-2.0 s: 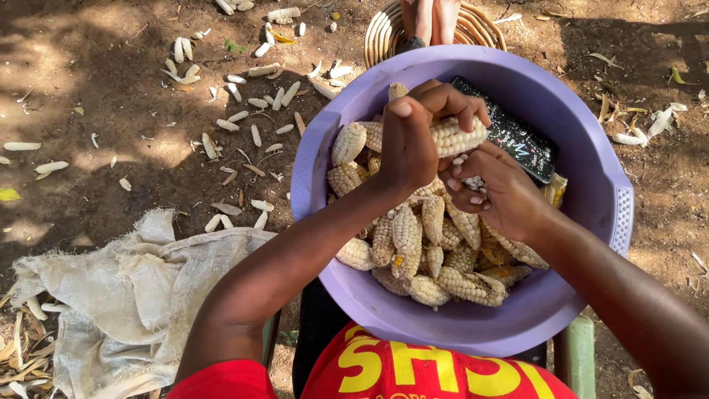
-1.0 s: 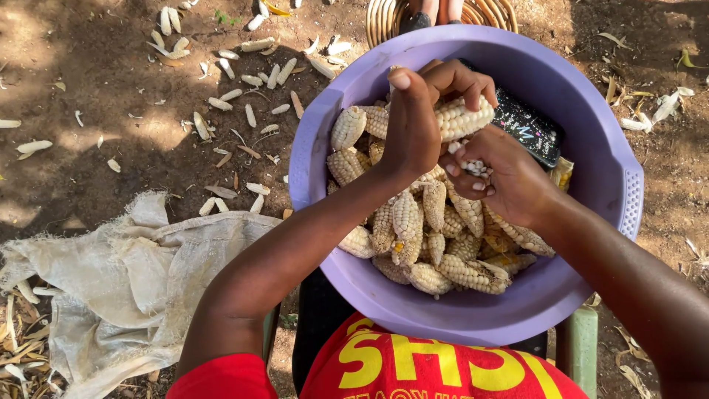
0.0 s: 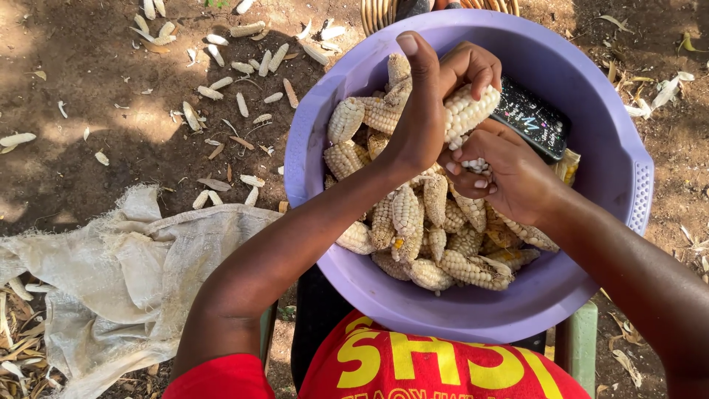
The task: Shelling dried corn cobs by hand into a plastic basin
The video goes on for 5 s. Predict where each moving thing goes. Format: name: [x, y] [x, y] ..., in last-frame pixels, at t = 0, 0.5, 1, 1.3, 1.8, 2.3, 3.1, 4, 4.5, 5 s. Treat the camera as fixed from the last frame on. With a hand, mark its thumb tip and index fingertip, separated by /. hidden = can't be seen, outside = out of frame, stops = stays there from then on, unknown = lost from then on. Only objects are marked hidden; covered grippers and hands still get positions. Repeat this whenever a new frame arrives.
left hand: [401, 55]/[475, 99] [415, 59]/[476, 107] [402, 62]/[472, 97] [397, 58]/[465, 91] [392, 57]/[465, 91] [397, 64]/[465, 86] [429, 77]/[471, 98] [441, 76]/[471, 107] [429, 71]/[469, 106] [399, 70]/[458, 103]
right hand: [461, 153]/[454, 147] [474, 140]/[461, 142] [457, 144]/[450, 149] [458, 141]/[451, 151] [460, 141]/[458, 145] [464, 143]/[458, 140] [469, 142]/[445, 142] [459, 144]/[449, 148] [463, 143]/[455, 145] [468, 126]/[451, 133]

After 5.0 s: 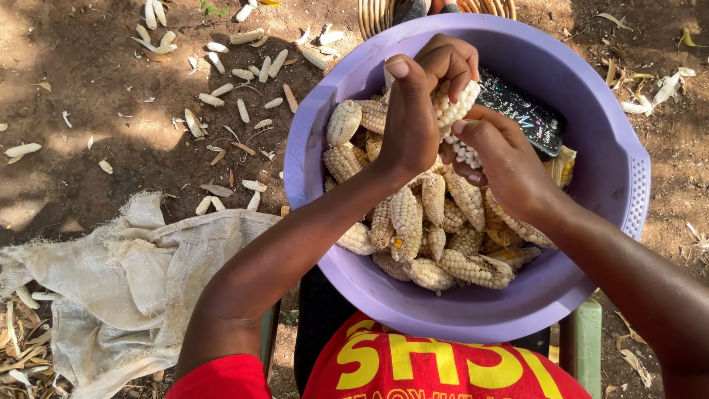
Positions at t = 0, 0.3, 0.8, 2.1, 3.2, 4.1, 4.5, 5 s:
white corn cob: [454, 106] [456, 109] [453, 106] [453, 106] [446, 102] [446, 104] [445, 108] [442, 97]
left hand: [389, 73]/[451, 103] [389, 73]/[449, 106] [383, 77]/[447, 103] [373, 65]/[460, 95] [355, 58]/[426, 90] [369, 71]/[430, 92] [362, 76]/[427, 90] [342, 59]/[412, 88]
right hand: [463, 126]/[447, 134] [463, 137]/[440, 133] [463, 133]/[439, 128] [468, 129]/[438, 126] [470, 109]/[443, 125] [462, 103]/[443, 131] [469, 96]/[453, 128] [470, 97]/[447, 115]

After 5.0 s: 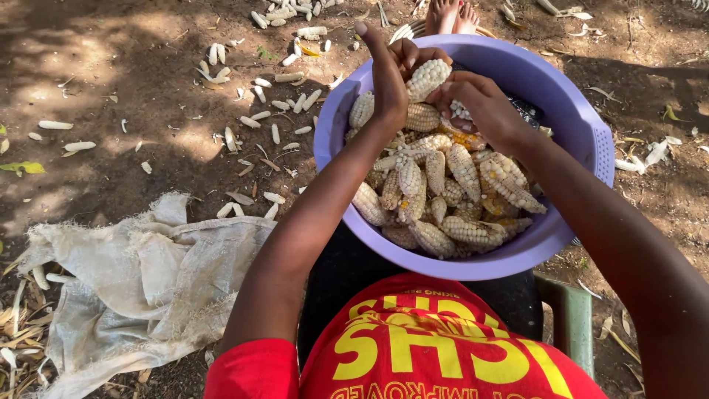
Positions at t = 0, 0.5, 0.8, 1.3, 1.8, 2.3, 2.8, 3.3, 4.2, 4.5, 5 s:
white corn cob: [427, 80] [436, 82] [449, 97] [448, 102] [448, 87] [432, 84] [434, 89] [435, 84] [442, 92] [449, 94] [455, 90]
left hand: [356, 39]/[405, 72] [369, 35]/[421, 68] [401, 38]/[445, 80] [418, 30]/[451, 83] [403, 7]/[438, 72] [385, 9]/[426, 65] [384, 9]/[429, 76] outside/[429, 60] [392, 7]/[439, 72] [390, 26]/[451, 74] [406, 36]/[483, 83]
right hand: [448, 84]/[433, 102] [462, 81]/[447, 106] [487, 71]/[443, 112] [480, 84]/[469, 136] [447, 105]/[466, 137] [452, 86]/[452, 131] [451, 72]/[444, 127] [437, 101]/[453, 135] [423, 117]/[439, 152] [437, 109]/[434, 156] [442, 89]/[443, 136]

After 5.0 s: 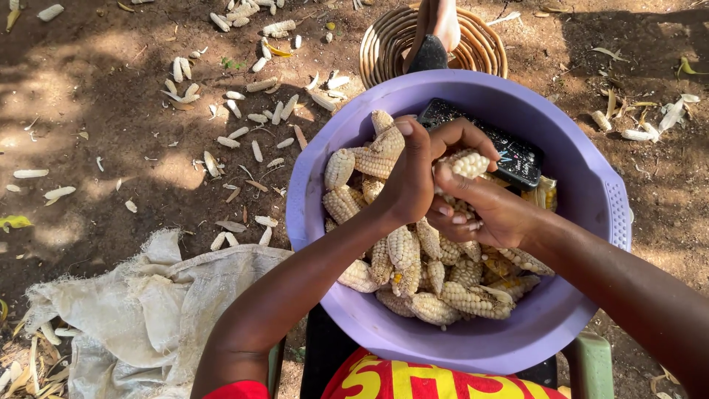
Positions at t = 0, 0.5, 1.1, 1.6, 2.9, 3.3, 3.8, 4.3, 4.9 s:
white corn cob: [462, 167] [462, 163] [448, 160] [447, 164] [276, 214] [286, 234] [287, 168] [355, 153] [462, 124]
purple plastic basin: [458, 221] [458, 221] [458, 221] [458, 221] [462, 210] [472, 213] [470, 211] [458, 220] [458, 220]
left hand: [398, 119]/[496, 152] [409, 120]/[493, 158] [392, 118]/[479, 149] [383, 111]/[467, 146] [209, 240]/[278, 192] [226, 269]/[285, 210] [225, 185]/[295, 145] [267, 174]/[370, 93] [406, 96]/[512, 95]
right hand: [446, 162]/[451, 212] [443, 166]/[449, 215] [438, 169]/[448, 224] [437, 184]/[448, 228] [638, 153]/[619, 150] [592, 112]/[596, 136] [636, 165]/[619, 180] [545, 147]/[522, 170] [460, 108]/[449, 168]

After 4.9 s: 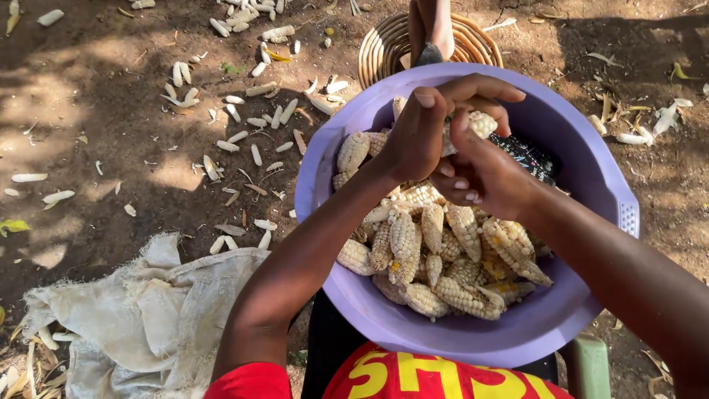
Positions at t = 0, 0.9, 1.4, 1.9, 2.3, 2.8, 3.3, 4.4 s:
white corn cob: [468, 130] [446, 136] [449, 140] [444, 138] [438, 142] [446, 141] [443, 141] [453, 141]
left hand: [418, 103]/[514, 103] [382, 93]/[488, 132] [381, 87]/[486, 136] [374, 86]/[481, 132] [381, 100]/[496, 109] [388, 99]/[491, 103] [386, 77]/[489, 119] [392, 84]/[491, 111]
right hand: [465, 115]/[455, 171] [465, 110]/[453, 173] [442, 146]/[453, 175] [434, 163]/[450, 185] [475, 115]/[462, 180] [492, 107]/[461, 180] [465, 154]/[449, 188] [458, 154]/[469, 195]

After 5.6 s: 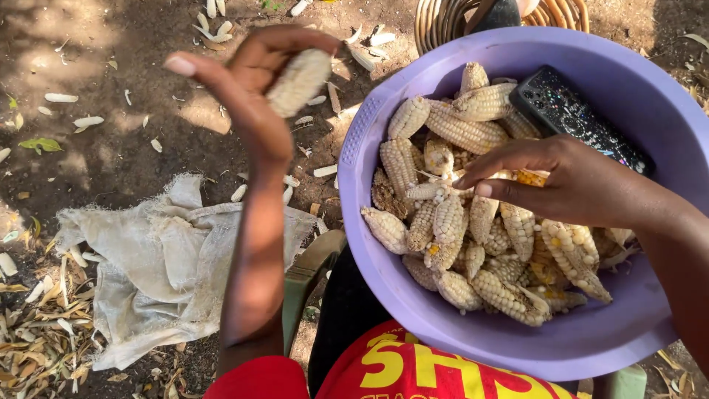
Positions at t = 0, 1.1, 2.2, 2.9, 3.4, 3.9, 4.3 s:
small white corn cob: [448, 217] [494, 145] [536, 139] [521, 134] [520, 146] [510, 145] [502, 144]
left hand: [192, 84]/[322, 45] [475, 153]/[478, 114] [391, 76]/[408, 48] [367, 99]/[371, 68] [495, 140]/[505, 134] [492, 128]/[490, 117] [473, 122]/[477, 123]
right hand: [487, 197]/[471, 194] [519, 116]/[488, 112] [541, 98]/[508, 136] [606, 69]/[479, 121] [585, 91]/[490, 99] [558, 88]/[480, 122] [543, 92]/[467, 123]

